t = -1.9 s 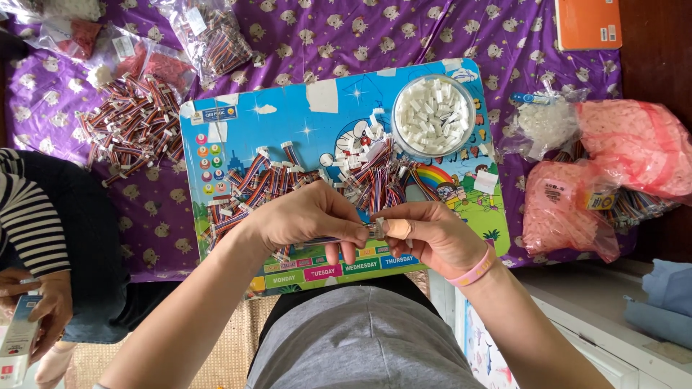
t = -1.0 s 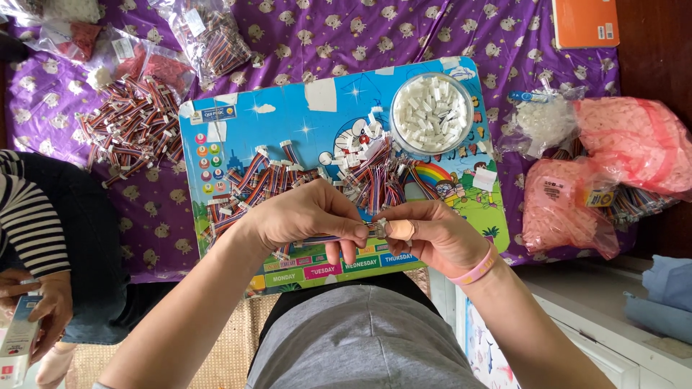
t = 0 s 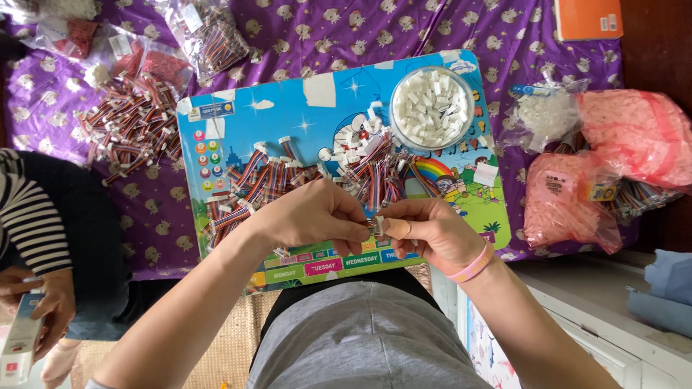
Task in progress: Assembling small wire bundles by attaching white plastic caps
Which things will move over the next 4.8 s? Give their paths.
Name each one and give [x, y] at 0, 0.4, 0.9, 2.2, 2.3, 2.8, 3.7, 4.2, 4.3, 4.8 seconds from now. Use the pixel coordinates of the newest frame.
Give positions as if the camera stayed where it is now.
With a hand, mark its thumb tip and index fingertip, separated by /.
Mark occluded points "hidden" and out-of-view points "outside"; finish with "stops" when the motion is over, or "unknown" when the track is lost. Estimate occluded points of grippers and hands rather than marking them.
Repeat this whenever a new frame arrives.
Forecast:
multicolored wire bundle: [362, 227] [364, 228] [363, 218] [356, 218] [361, 214] [358, 211] hidden hidden hidden hidden
multicolored wire bundle: hidden hidden hidden hidden hidden hidden [399, 186] [375, 170] [378, 176] [365, 201]
white plastic cap: [379, 226] [379, 227] [376, 218] [367, 217] [371, 213] [367, 210] hidden hidden hidden hidden
left hand: [366, 237]/[372, 236] [370, 234]/[371, 237] [370, 221]/[369, 230] [358, 217]/[362, 233] [361, 216]/[367, 231] [358, 210]/[361, 226] [394, 197]/[402, 195] [404, 183]/[390, 211] [388, 172]/[390, 195] [371, 171]/[386, 181]
right hand: [384, 225]/[378, 218] [380, 228]/[376, 220] [372, 217]/[372, 213] [364, 220]/[362, 212] [368, 215]/[367, 209] [363, 209]/[362, 205] [414, 195]/[415, 202] [388, 209]/[385, 225] [384, 210]/[384, 228] [406, 208]/[391, 216]

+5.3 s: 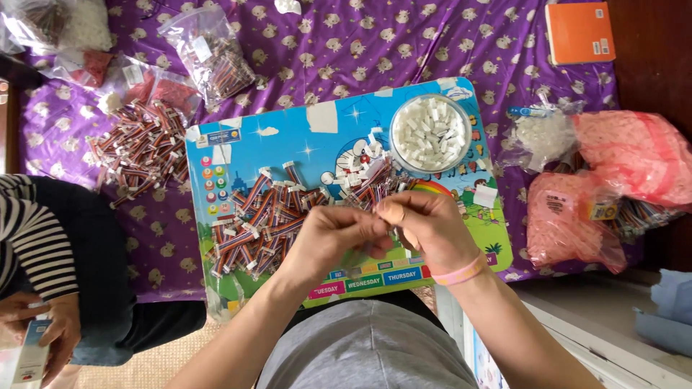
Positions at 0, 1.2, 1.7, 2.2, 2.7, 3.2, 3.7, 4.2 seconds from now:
multicolored wire bundle: [378, 229] [372, 254] [343, 259] [342, 264] [365, 255] [369, 254] [372, 237] [363, 238]
white plastic cap: hidden [390, 260] [383, 245] [386, 248] [387, 251] [386, 254] [382, 233] [376, 238]
left hand: [383, 224]/[387, 235] [383, 270]/[387, 276] [369, 258]/[370, 264] [374, 263]/[374, 271] [372, 261]/[375, 268] [377, 266]/[378, 270] [379, 245]/[383, 262] [363, 240]/[368, 250]
right hand: [387, 207]/[381, 213] [379, 247]/[366, 235] [391, 247]/[381, 236] [396, 249]/[384, 236] [395, 253]/[384, 242] [388, 257]/[381, 248] [386, 240]/[382, 228] [375, 243]/[374, 235]

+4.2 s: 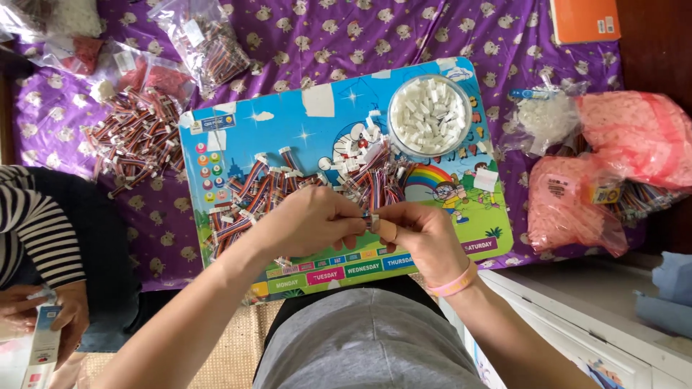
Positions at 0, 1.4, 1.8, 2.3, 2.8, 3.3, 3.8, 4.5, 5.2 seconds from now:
multicolored wire bundle: hidden [399, 208] [393, 196] [390, 184] [370, 220] [362, 236] [374, 221] [370, 225] [364, 234]
left hand: [361, 221]/[367, 232] [312, 196]/[306, 181] [381, 211]/[387, 212] [406, 204]/[413, 220] [378, 193]/[388, 202] [388, 209]/[392, 220] [381, 232]/[387, 242] [376, 235]/[383, 245] [369, 237]/[373, 246]
right hand: [373, 225]/[373, 218] [403, 224]/[418, 216] [403, 210]/[395, 218] [397, 213]/[390, 216] [407, 199]/[396, 208] [392, 192]/[388, 202] [393, 217]/[377, 185] [385, 225]/[373, 214] [395, 232]/[382, 221]

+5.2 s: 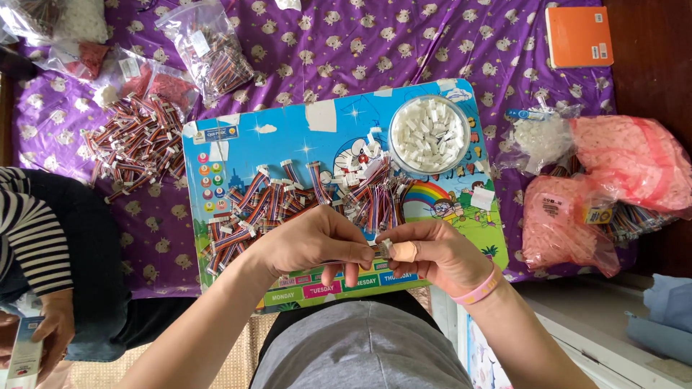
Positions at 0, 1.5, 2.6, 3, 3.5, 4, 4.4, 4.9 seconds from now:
left hand: [370, 257]/[374, 266] [371, 265]/[375, 268] [373, 259]/[372, 265] [370, 264]/[371, 268] [376, 255]/[376, 268] [370, 248]/[378, 254] [364, 248]/[363, 261] [293, 227]/[290, 231]
right hand: [396, 251]/[383, 239] [387, 258]/[380, 248] [379, 255]/[376, 247] [384, 258]/[380, 250] [377, 252]/[377, 246] [380, 244]/[378, 237] [372, 246]/[371, 237] [392, 203]/[390, 196]

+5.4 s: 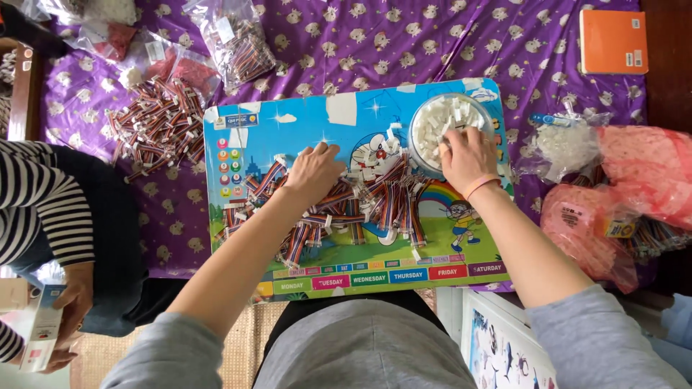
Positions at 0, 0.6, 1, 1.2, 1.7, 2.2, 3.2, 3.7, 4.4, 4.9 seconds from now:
multicolored wire bundle: hidden hidden hidden hidden hidden hidden [369, 186] [360, 212] [366, 270] [346, 242]
handful of white plastic caps: hidden hidden hidden hidden hidden [450, 120] hidden hidden hidden [404, 234]
pile of capped wire bundles: [292, 213] [282, 203] [271, 204] [269, 203] [263, 210] stops
left hand: [338, 170]/[334, 171] [349, 241]/[355, 232] [317, 234]/[317, 231] [325, 228]/[324, 226] [336, 222]/[336, 221] [340, 224]/[341, 224] [383, 195]/[387, 191] [363, 190]/[377, 193] [391, 248]/[396, 262] [371, 217]/[376, 225]
right hand: [444, 152]/[447, 137] [435, 142]/[448, 148] [438, 144]/[451, 152] [439, 143]/[451, 152] [416, 140]/[421, 127] [445, 118]/[442, 119] [375, 227]/[365, 230] [367, 242]/[366, 250] [372, 218]/[371, 229] [400, 201]/[372, 202]

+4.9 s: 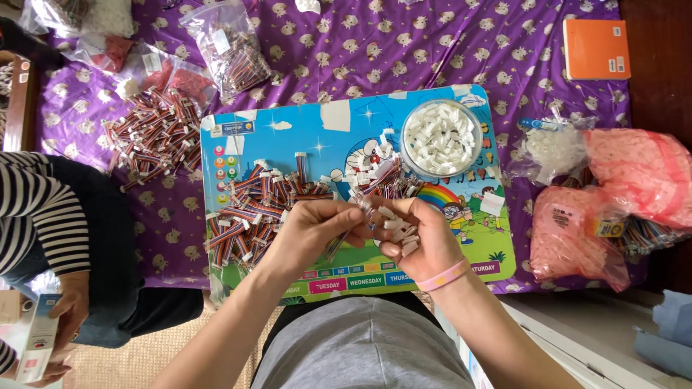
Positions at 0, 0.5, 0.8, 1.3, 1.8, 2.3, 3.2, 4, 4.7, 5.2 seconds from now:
multicolored wire bundle: [341, 238] [362, 238] [332, 259] [333, 261] [362, 249] [367, 249] [363, 232] [363, 236] hidden hidden
multicolored wire bundle: hidden hidden hidden hidden hidden hidden hidden hidden [379, 211] [378, 225]
white plastic cap: hidden [376, 234] [381, 242] [382, 246] [379, 247] [380, 249] [373, 232] [371, 234] hidden hidden
handful of white plastic caps: [398, 230] [411, 255] [411, 255] [412, 250] [413, 245] [414, 240] [404, 237] [398, 239] hidden hidden
left hand: [365, 212]/[370, 221] [371, 248]/[378, 257] [369, 254]/[372, 262] [371, 258]/[373, 266] [370, 258]/[369, 265] [367, 252]/[368, 259] [368, 239]/[370, 254] [360, 238]/[364, 254] [366, 196]/[356, 191] [367, 194]/[362, 192]
right hand: [393, 198]/[366, 199] [386, 236]/[376, 226] [391, 241]/[378, 234] [396, 247]/[383, 239] [388, 248]/[379, 241] [382, 251]/[380, 245] [376, 236]/[375, 230] [372, 239]/[370, 230] [393, 214]/[389, 218] [381, 216]/[376, 216]

